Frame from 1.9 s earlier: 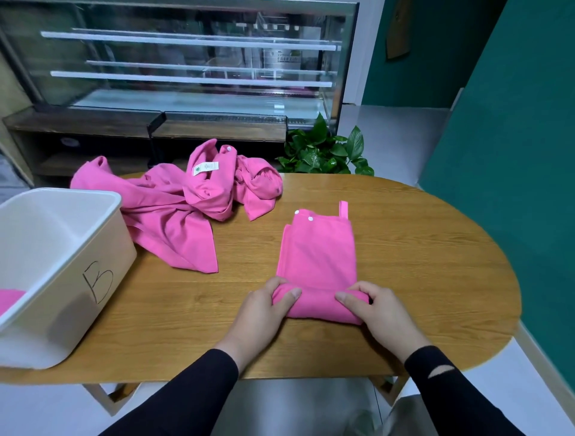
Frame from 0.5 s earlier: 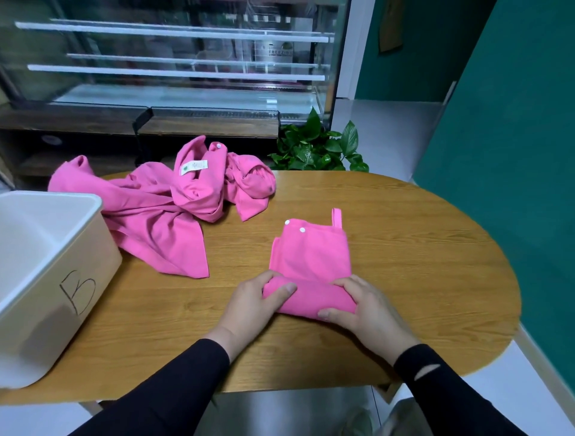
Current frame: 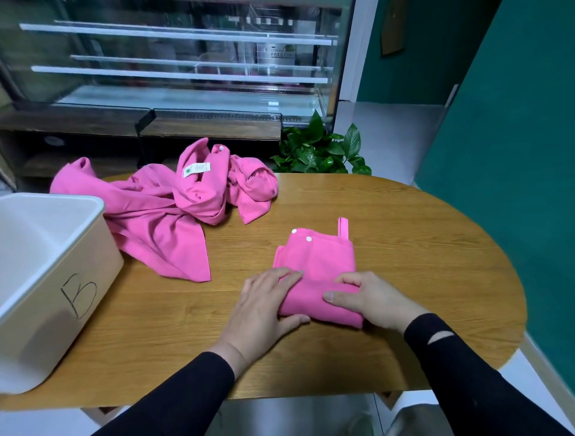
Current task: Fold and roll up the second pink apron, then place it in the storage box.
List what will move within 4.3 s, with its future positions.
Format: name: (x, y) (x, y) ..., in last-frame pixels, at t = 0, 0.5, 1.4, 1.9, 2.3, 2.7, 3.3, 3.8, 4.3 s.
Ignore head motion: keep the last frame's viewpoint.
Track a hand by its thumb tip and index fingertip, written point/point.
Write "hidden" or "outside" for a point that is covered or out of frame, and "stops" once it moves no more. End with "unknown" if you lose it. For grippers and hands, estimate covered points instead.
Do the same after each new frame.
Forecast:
pink apron: (319, 279) (308, 285) (306, 288) (312, 297) (305, 285) (307, 275) (324, 290) (350, 314) (346, 324)
left hand: (310, 318)/(300, 273) (305, 307)/(296, 288) (312, 316)/(298, 272) (314, 325)/(302, 279) (316, 274)/(296, 276) (314, 280)/(310, 259) (328, 308)/(317, 269) (297, 281)/(305, 259) (299, 262)/(314, 258)
right hand: (323, 295)/(325, 295) (321, 295)/(323, 291) (330, 280)/(325, 286) (333, 269)/(332, 290) (330, 262)/(323, 271) (320, 249)/(343, 242) (323, 273)/(327, 257) (352, 279)/(326, 272) (338, 285)/(317, 265)

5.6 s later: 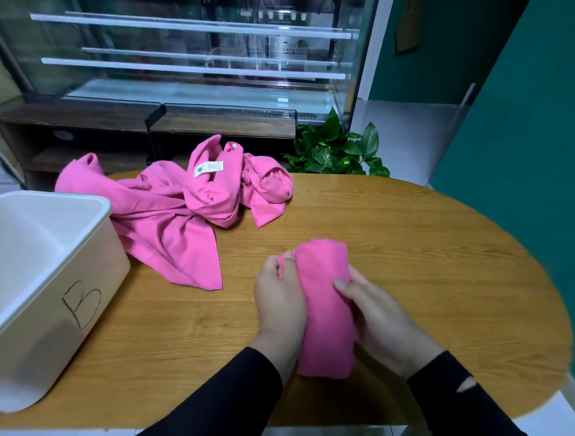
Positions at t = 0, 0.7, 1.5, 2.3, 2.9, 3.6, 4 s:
pink apron: (323, 307) (366, 302) (362, 318) (359, 345) (342, 341) (296, 312) (282, 312)
left hand: (286, 251)/(293, 274) (299, 278)/(297, 274) (276, 279)/(299, 258) (322, 323)/(326, 269) (315, 345)/(324, 281) (284, 348)/(280, 287) (264, 341)/(274, 282)
right hand: (326, 281)/(315, 258) (376, 291)/(348, 275) (403, 322)/(352, 296) (360, 363)/(313, 325) (307, 347)/(292, 301) (287, 340)/(290, 293) (288, 348)/(291, 281)

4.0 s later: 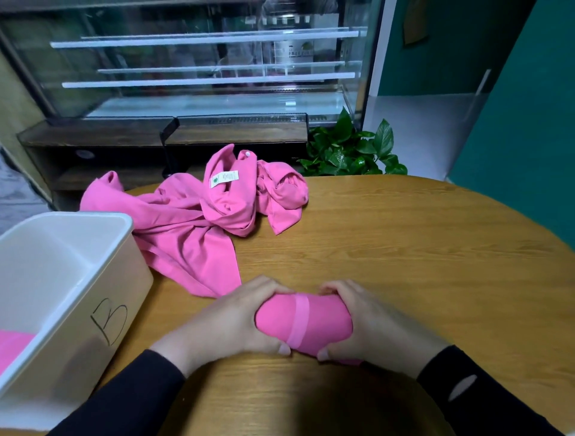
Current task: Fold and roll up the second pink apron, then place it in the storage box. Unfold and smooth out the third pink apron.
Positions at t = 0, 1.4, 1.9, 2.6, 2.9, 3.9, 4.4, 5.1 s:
pink apron: (307, 324) outside outside (40, 312) stops
pink apron: (251, 191) (251, 191) (251, 191) (251, 191) (251, 191) hidden hidden (293, 276)
left hand: (291, 354)/(297, 291) (179, 311)/(181, 292) unknown
right hand: (316, 361)/(314, 290) outside/(14, 229) unknown

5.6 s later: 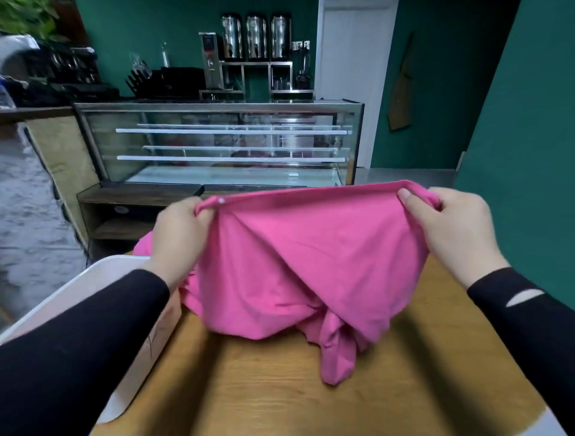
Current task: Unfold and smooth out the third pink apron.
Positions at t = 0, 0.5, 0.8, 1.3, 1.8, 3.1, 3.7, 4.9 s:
pink apron: (310, 265) (305, 277) (306, 273) (305, 307) (282, 300) (292, 299) (277, 293) (292, 321)
left hand: (210, 203)/(203, 228) (217, 221)/(196, 225) (174, 182)/(163, 210) (318, 248)/(290, 240) (250, 202)/(232, 209) (251, 207)/(234, 211) (174, 194)/(168, 207) (302, 254)/(295, 262)
right hand: (401, 190)/(433, 223) (440, 194)/(431, 202) (446, 194)/(439, 198) (310, 214)/(317, 236) (318, 265)/(341, 265) (336, 243)/(353, 255) (356, 213)/(375, 231) (330, 260)/(302, 229)

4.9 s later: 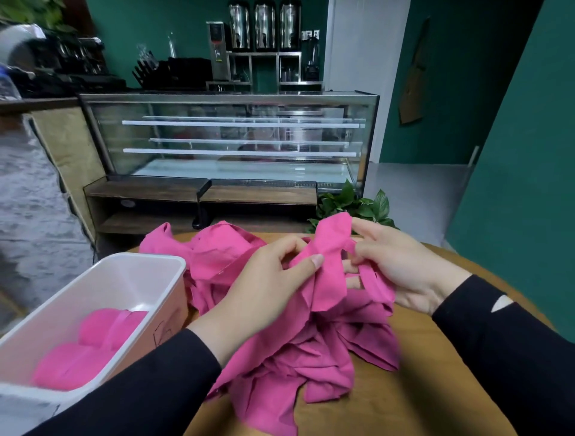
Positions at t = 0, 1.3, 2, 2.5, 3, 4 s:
pink apron: (305, 328) (310, 321) (305, 335) (298, 340) (319, 351) (344, 335)
left hand: (319, 259)/(312, 268) (311, 274)/(306, 279) (307, 267)/(318, 270) (332, 303)/(344, 290) (300, 320)/(286, 305) (347, 284)/(347, 272)
right hand: (350, 266)/(319, 232) (346, 244)/(359, 237) (322, 268)/(320, 268) (331, 284)/(329, 274) (405, 299)/(373, 314) (414, 248)/(394, 265)

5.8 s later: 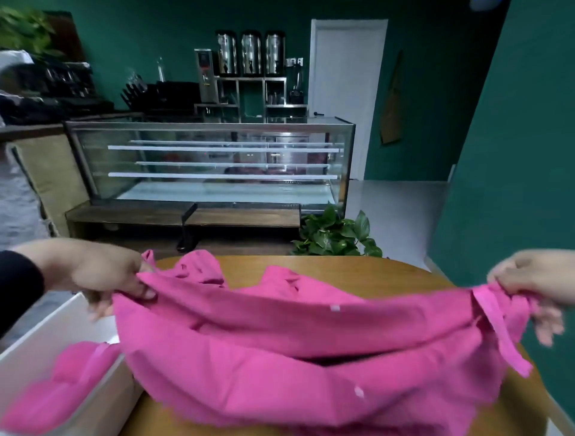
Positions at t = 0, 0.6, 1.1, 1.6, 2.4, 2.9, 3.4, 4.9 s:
pink apron: (319, 355) hidden hidden hidden (333, 317) (336, 330) (343, 235) (321, 367)

